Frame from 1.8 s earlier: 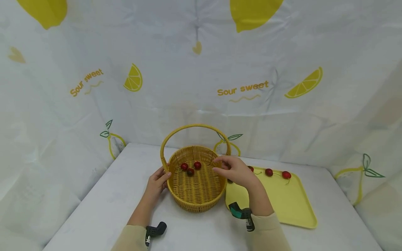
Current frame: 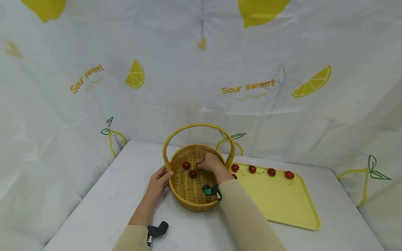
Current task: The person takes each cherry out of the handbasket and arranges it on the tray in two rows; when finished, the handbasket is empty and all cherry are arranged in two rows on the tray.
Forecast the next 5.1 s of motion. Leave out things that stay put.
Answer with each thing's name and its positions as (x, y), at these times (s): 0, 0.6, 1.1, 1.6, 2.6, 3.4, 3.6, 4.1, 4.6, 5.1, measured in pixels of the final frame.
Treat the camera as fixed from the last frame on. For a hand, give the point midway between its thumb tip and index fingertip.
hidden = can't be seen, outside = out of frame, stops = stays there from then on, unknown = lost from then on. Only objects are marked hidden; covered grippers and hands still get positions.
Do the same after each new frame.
red cherry: (200, 165) (194, 160) (204, 168) (224, 171) (251, 180) stops
right hand: (204, 167) (198, 161) (209, 170) (228, 173) (257, 181) (258, 170) (255, 167) (235, 168) (201, 166) (195, 169)

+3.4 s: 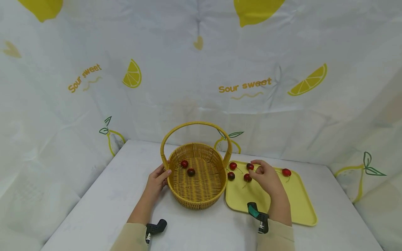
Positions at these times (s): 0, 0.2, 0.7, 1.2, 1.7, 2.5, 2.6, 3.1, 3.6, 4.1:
right hand: (255, 168) (252, 165) (232, 166) (199, 164) (193, 168) (197, 174) (197, 174) (188, 175) (188, 177) (199, 170)

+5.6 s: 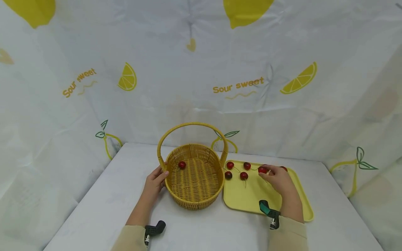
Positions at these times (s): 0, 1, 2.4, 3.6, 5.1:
red cherry: (182, 165) (182, 165) (182, 165) (182, 166) (213, 170)
right hand: (267, 172) (269, 172) (196, 151) (184, 169) (216, 171)

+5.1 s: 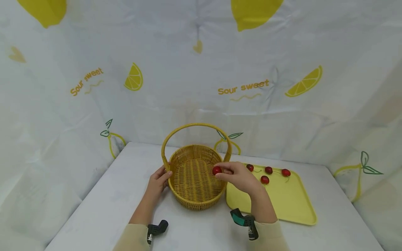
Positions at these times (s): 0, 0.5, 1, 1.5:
red cherry: (217, 171) (252, 165) (284, 174) hidden
right hand: (220, 172) (256, 165) (288, 173) unknown

